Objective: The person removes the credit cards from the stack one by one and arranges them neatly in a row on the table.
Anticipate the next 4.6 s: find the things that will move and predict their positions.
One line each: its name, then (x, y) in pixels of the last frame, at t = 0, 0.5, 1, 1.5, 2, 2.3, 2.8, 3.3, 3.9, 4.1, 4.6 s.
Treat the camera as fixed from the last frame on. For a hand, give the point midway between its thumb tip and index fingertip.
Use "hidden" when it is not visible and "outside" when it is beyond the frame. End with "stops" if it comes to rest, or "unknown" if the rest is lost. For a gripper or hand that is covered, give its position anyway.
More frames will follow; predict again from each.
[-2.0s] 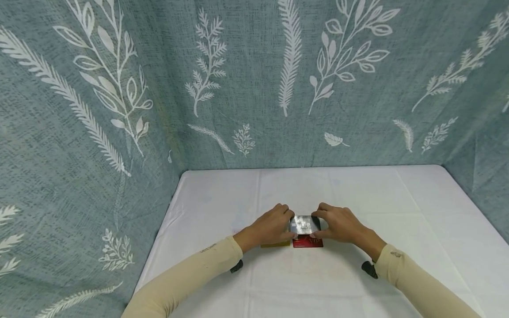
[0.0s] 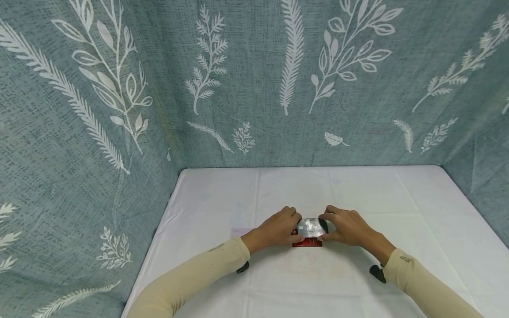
black VIP card: (313, 228) (314, 230) (317, 231) (319, 231) (322, 231) (323, 232) (325, 232) (328, 234) (328, 234) (330, 234) (333, 233)
left hand: (290, 227) (291, 229) (294, 230) (296, 230) (298, 230) (299, 232) (301, 232) (303, 233) (304, 233) stops
right hand: (307, 227) (309, 229) (312, 230) (314, 230) (316, 230) (318, 231) (320, 232) (322, 233) (323, 233) stops

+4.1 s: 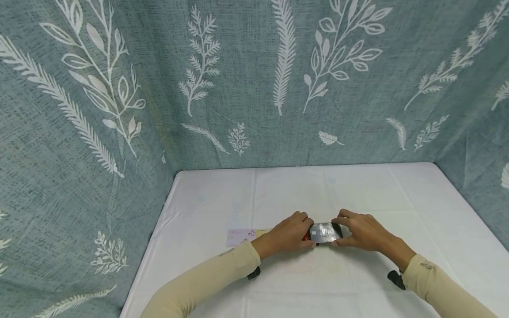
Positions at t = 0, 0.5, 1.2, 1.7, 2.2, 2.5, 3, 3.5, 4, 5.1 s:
black VIP card: (326, 232) (328, 232) (331, 229) (332, 229) (335, 229) (334, 229) (334, 230) (335, 232) stops

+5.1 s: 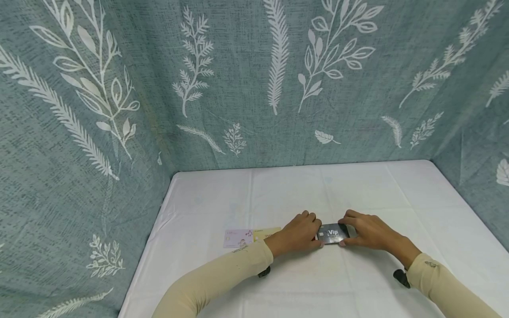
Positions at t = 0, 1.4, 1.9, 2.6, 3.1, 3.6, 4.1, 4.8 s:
left hand: (308, 232) (309, 233) (308, 234) (309, 234) (309, 234) (309, 233) (297, 226) (271, 224)
right hand: (326, 232) (326, 234) (326, 234) (326, 234) (326, 234) (326, 235) (328, 227) (335, 226)

